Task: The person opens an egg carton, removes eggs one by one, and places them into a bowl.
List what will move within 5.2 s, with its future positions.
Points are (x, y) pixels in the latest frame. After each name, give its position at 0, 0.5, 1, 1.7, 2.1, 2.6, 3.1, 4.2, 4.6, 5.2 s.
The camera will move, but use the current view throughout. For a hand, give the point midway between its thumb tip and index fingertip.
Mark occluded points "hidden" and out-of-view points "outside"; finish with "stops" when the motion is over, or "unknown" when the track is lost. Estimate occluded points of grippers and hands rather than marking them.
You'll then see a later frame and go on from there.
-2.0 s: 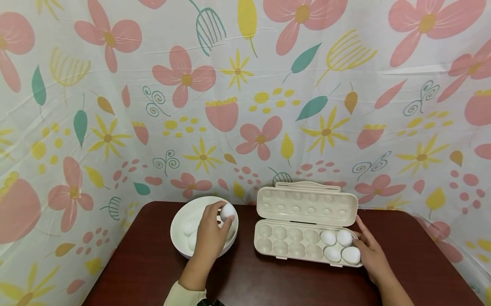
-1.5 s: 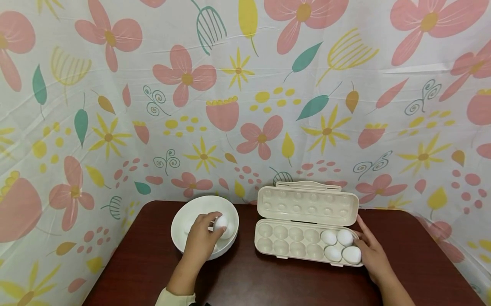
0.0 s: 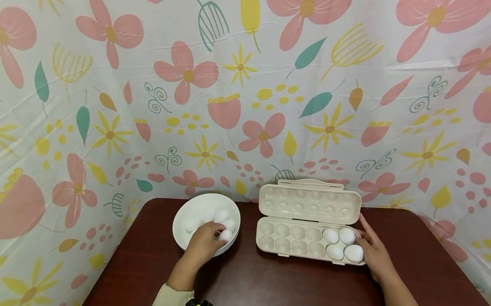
left hand: (234, 236) (235, 236) (233, 236) (232, 234) (233, 220) (247, 213) (271, 218) (328, 241) (340, 245) (347, 251)

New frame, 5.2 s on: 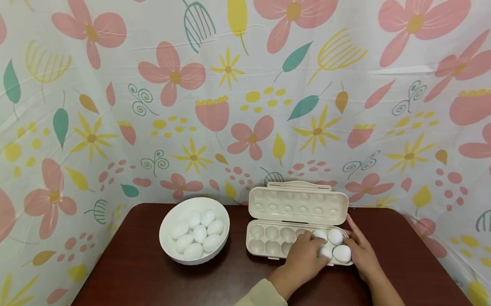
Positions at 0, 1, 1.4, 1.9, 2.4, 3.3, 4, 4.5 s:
white egg: (325, 252) (326, 252) (325, 250) (317, 238) (309, 230) (265, 210) (228, 208) (208, 212)
left hand: (336, 251) (335, 250) (334, 247) (329, 234) (319, 227) (275, 208) (237, 204) (219, 209)

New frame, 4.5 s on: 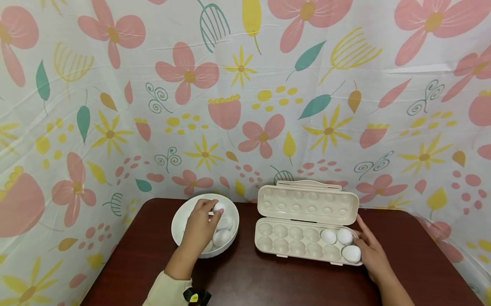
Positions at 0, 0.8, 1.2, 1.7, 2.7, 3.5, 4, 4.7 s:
white egg: (219, 208) (195, 220) (198, 220) stops
left hand: (229, 206) (209, 216) (209, 218) (209, 222) (210, 217) (238, 203) (258, 206) (282, 213)

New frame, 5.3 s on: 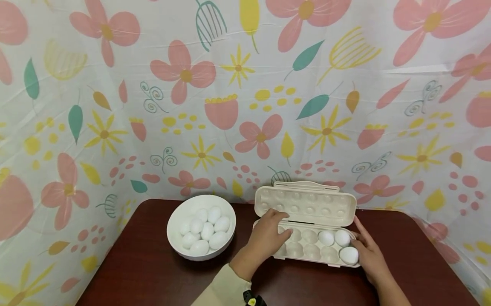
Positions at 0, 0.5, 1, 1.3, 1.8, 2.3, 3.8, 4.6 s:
white egg: (326, 238) (326, 238) (326, 238) (326, 238) (327, 238) (328, 239) (323, 232) (318, 228)
left hand: (299, 223) (313, 230) (330, 236) (338, 239) (337, 237) (336, 237) (331, 231) (328, 228)

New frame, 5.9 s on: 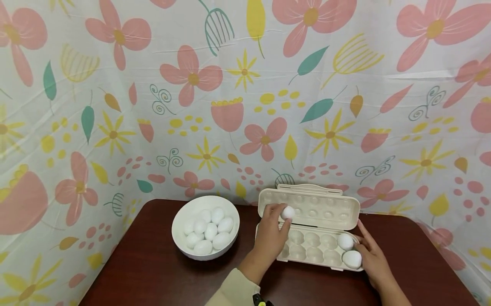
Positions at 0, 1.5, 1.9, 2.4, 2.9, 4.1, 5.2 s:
white egg: (288, 212) (230, 197) (223, 201) (224, 206) (225, 209) (227, 216) (228, 217)
left hand: (297, 213) (239, 196) (232, 199) (233, 203) (234, 207) (236, 215) (238, 216)

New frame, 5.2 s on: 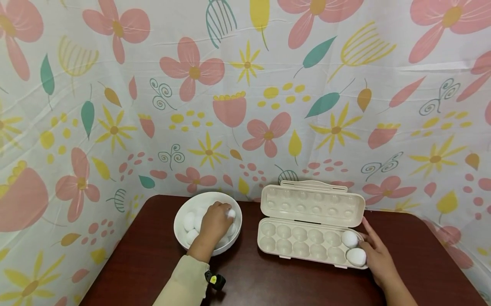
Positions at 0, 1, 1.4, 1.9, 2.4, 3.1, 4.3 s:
left hand: (240, 213) (248, 204) (264, 205) (287, 214) (311, 224) (347, 242) (370, 255)

